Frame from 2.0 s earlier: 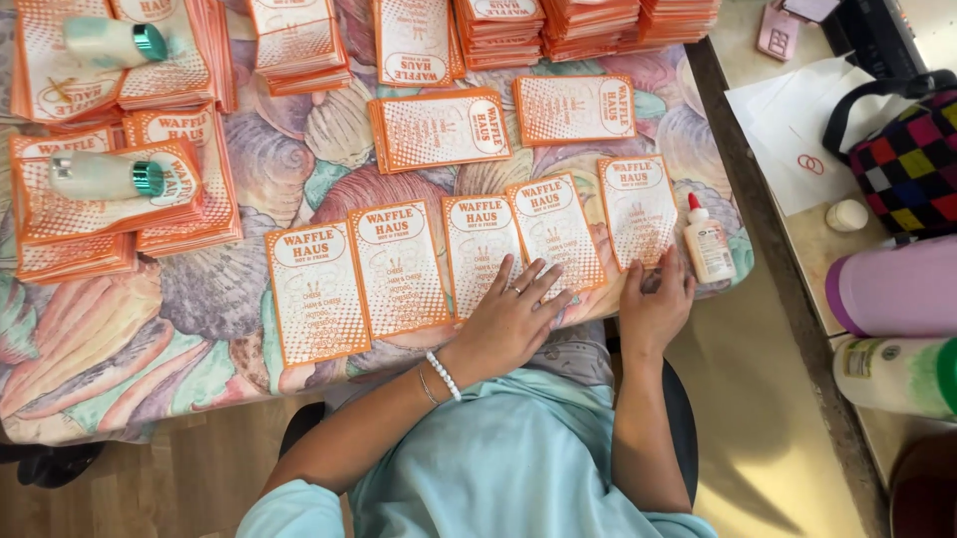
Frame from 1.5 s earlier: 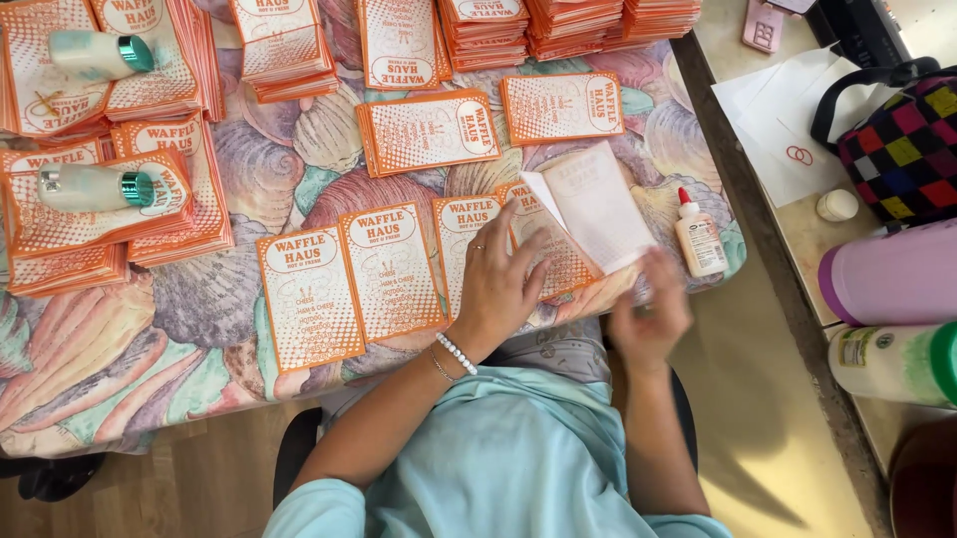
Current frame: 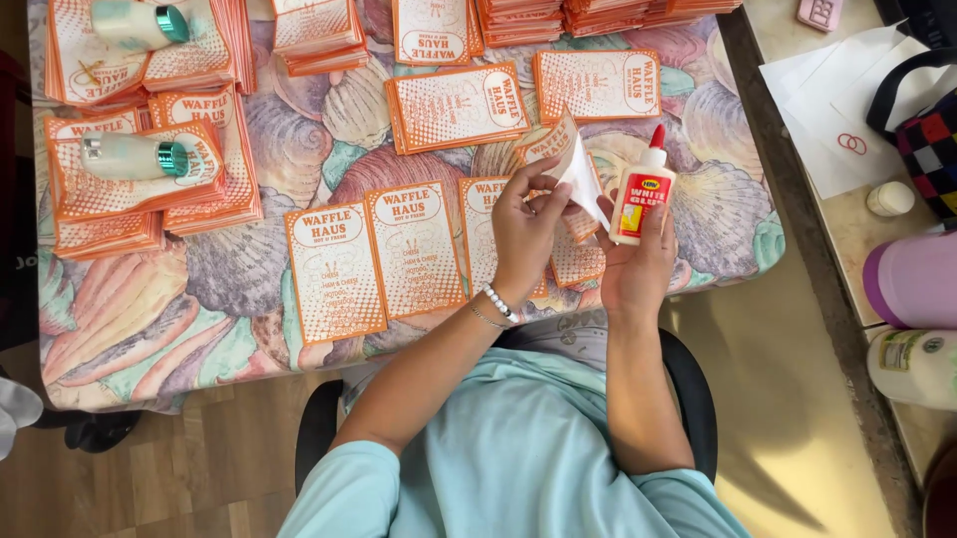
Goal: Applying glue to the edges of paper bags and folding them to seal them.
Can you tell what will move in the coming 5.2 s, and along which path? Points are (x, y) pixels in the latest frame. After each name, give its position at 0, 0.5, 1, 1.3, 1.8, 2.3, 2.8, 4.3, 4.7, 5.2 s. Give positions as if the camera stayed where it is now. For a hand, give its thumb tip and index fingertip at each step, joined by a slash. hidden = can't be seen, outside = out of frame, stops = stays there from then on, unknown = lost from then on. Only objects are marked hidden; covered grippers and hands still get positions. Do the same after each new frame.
white glue bottle with red tip: (643, 194) (662, 208) (696, 208) (782, 218) (642, 244) (632, 246) (644, 247) (640, 253) (640, 254) (659, 249)
orange and white Waffle Haus paper bag: (577, 176) (603, 189) (629, 198) stops
left hand: (564, 188)/(559, 161) (561, 259)/(566, 240) (565, 281)/(581, 264) (559, 285)/(574, 262) (555, 288)/(577, 272) stops
right hand: (665, 207)/(647, 187) (664, 221)/(681, 202) (681, 222)/(716, 210) (765, 219)/(787, 215) (644, 257)/(663, 240) (633, 258)/(651, 240) (643, 252)/(660, 241) (639, 259)/(662, 245) (635, 259)/(658, 250) (653, 253)/(674, 245)

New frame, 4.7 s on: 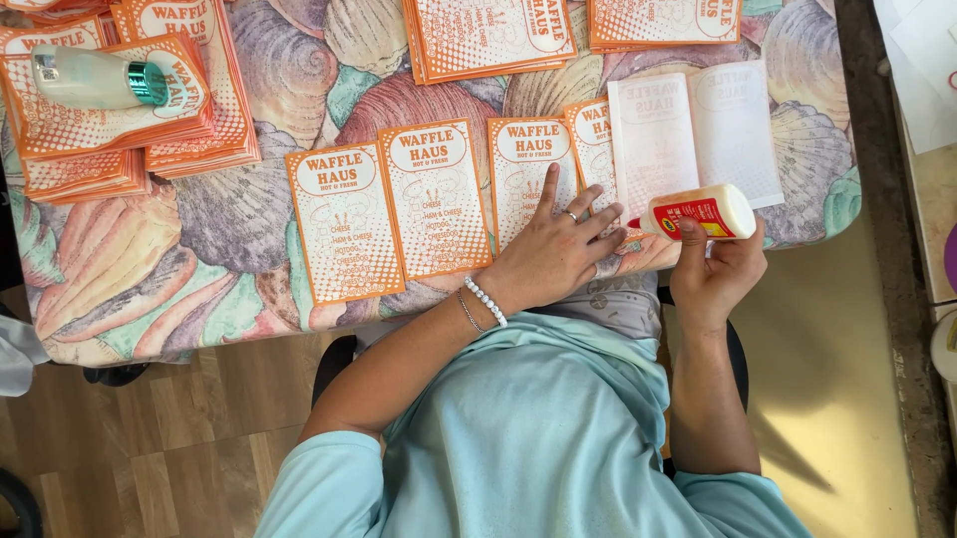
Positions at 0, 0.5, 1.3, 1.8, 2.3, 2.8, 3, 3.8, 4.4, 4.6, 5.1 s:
white glue bottle with red tip: (697, 215) (721, 212) (796, 205) (852, 200) (881, 194) (709, 202) (699, 199) (685, 145) (676, 78) (669, 63) (706, 15)
right hand: (690, 221)/(719, 212) (713, 215)/(739, 207) (794, 200)/(813, 206) (854, 195)/(869, 199) (885, 192)/(914, 188) (706, 203)/(729, 190) (699, 203)/(722, 187) (687, 150)/(712, 133) (679, 88)/(704, 71) (676, 70)/(703, 52) (716, 19)/(730, 8)

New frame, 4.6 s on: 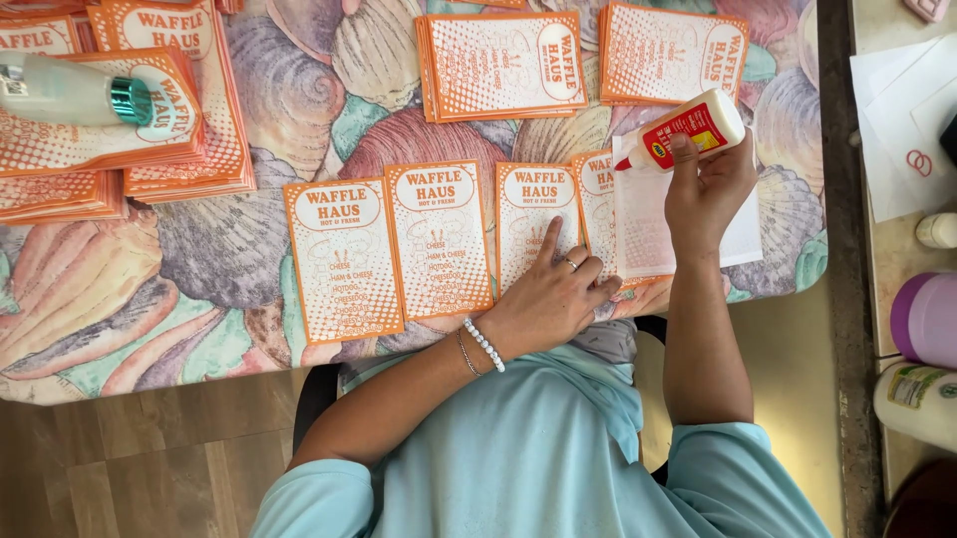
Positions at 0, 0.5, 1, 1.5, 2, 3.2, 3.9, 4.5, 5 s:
white glue bottle with red tip: (683, 133) (724, 96) (832, 234) (798, 238) (806, 244) (879, 291) stops
orange and white Waffle Haus paper bag: (685, 199) (685, 201) (723, 209) (688, 203) (676, 219) (687, 403) (709, 381) (695, 329) (695, 351)
left hand: (594, 298)/(615, 283) (598, 300)/(616, 287) (543, 216)/(562, 222) (653, 164)/(697, 111) (662, 177)/(680, 139) (690, 363)/(735, 395) (680, 370)/(690, 362) (684, 316)/(679, 285) (673, 307)/(673, 295)
right hand: (685, 134)/(711, 120) (728, 94)/(740, 85) (820, 232)/(854, 233) (778, 245)/(808, 245) (788, 244)/(812, 246) (713, 374)/(708, 333) (727, 382)/(748, 362) (724, 316)/(839, 264) (768, 312)/(919, 260)

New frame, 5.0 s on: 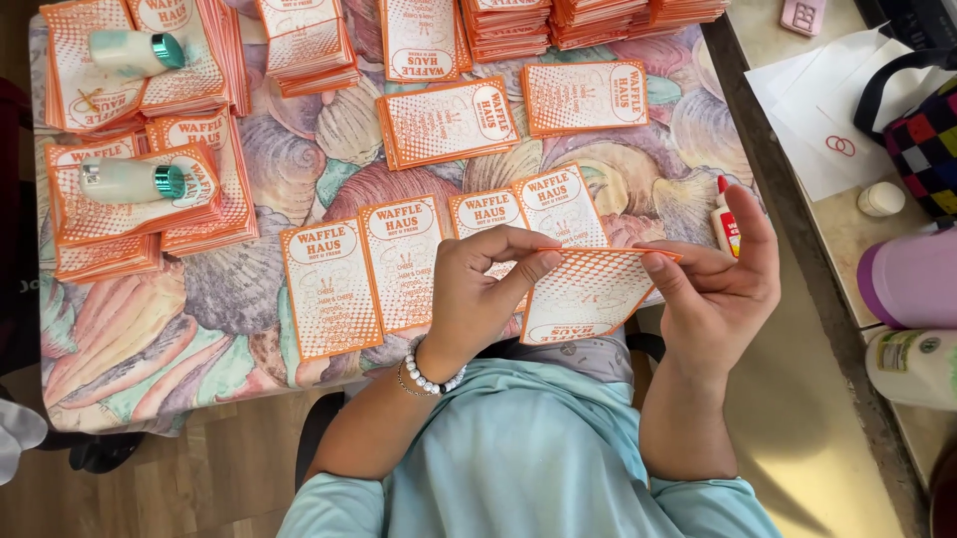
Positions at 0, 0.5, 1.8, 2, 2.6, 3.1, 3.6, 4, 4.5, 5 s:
orange and white Waffle Haus paper bag: (588, 291) (574, 282) (535, 294) (565, 271) (570, 266) (568, 271) (564, 265) (555, 270) (523, 284) (487, 256)
left hand: (556, 254)/(556, 245) (539, 246)/(540, 244) (523, 304)/(502, 224) (522, 251)/(513, 248) (478, 245)/(475, 233) (474, 243)/(474, 242) (469, 239)/(467, 236) (464, 237)/(462, 236) (462, 237)/(461, 241) (395, 221)/(400, 224)
right hand: (652, 255)/(748, 186) (654, 250)/(724, 191) (555, 265)/(555, 189) (594, 278)/(631, 170) (652, 232)/(703, 169) (662, 218)/(744, 152) (662, 214)/(759, 143) (663, 218)/(698, 148) (556, 227)/(558, 236) (572, 233)/(600, 145)

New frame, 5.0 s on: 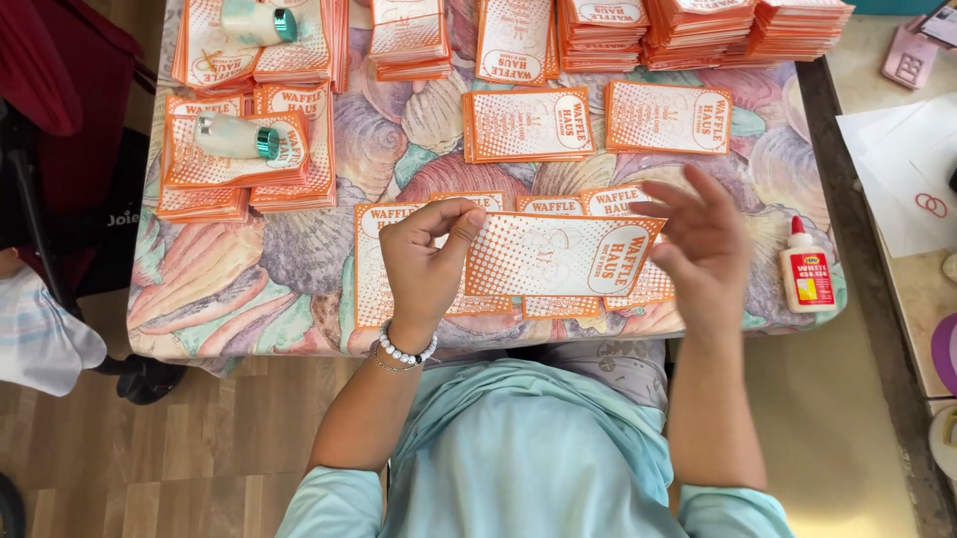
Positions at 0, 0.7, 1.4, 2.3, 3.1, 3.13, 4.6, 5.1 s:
white glue bottle with red tip: (806, 271) (806, 271) (806, 271) (806, 271) (806, 271) (806, 271) (836, 265) (615, 267)
orange and white Waffle Haus paper bag: (561, 256) (647, 327) (692, 425) (707, 231) (719, 227) stops
orange and white Waffle Haus paper bag: (621, 205) (621, 205) (621, 205) (636, 224) (659, 194) (653, 195) (538, 226) (505, 229)
left hand: (476, 209)/(480, 213) (597, 290)/(605, 287) (667, 350)/(676, 349) (648, 304)/(640, 298) (588, 269)/(571, 276) (583, 274)/(567, 276) (525, 332)/(537, 306) (532, 333)/(540, 306)
right hand: (645, 247)/(687, 166) (752, 395)/(732, 293) (691, 381)/(693, 359) (701, 260)/(714, 249) (631, 285)/(635, 272) (631, 285)/(636, 273) (841, 273)/(866, 283) (659, 285)/(694, 266)

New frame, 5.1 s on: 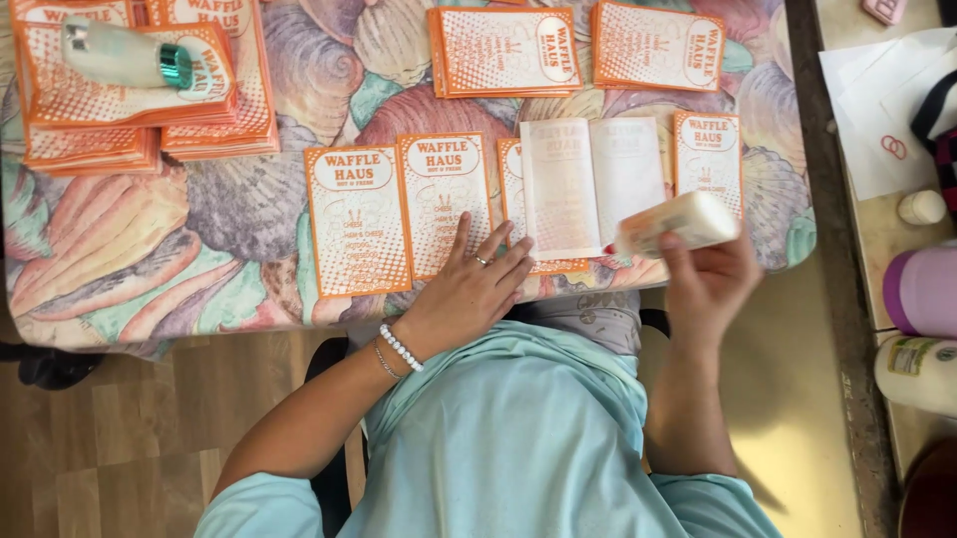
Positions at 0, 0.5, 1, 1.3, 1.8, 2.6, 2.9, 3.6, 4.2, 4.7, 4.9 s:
white glue bottle with red tip: (673, 226) (592, 231) (580, 227) (585, 228) (620, 224) (689, 228) (719, 227) (738, 224) (578, 207) (562, 167) (561, 143)
orange and white Waffle Haus paper bag: (594, 185) (583, 186) (579, 184) (578, 184) (581, 185) (588, 190) (586, 191) (580, 192) (559, 181) (543, 170) (533, 157)
right hand: (662, 237)/(696, 215) (597, 238)/(614, 213) (583, 233)/(600, 213) (590, 236)/(608, 216) (624, 232)/(642, 216) (692, 225)/(712, 215) (726, 223)/(742, 218) (754, 221)/(774, 213) (597, 205)/(604, 194) (585, 168)/(595, 160) (583, 145)/(594, 137)

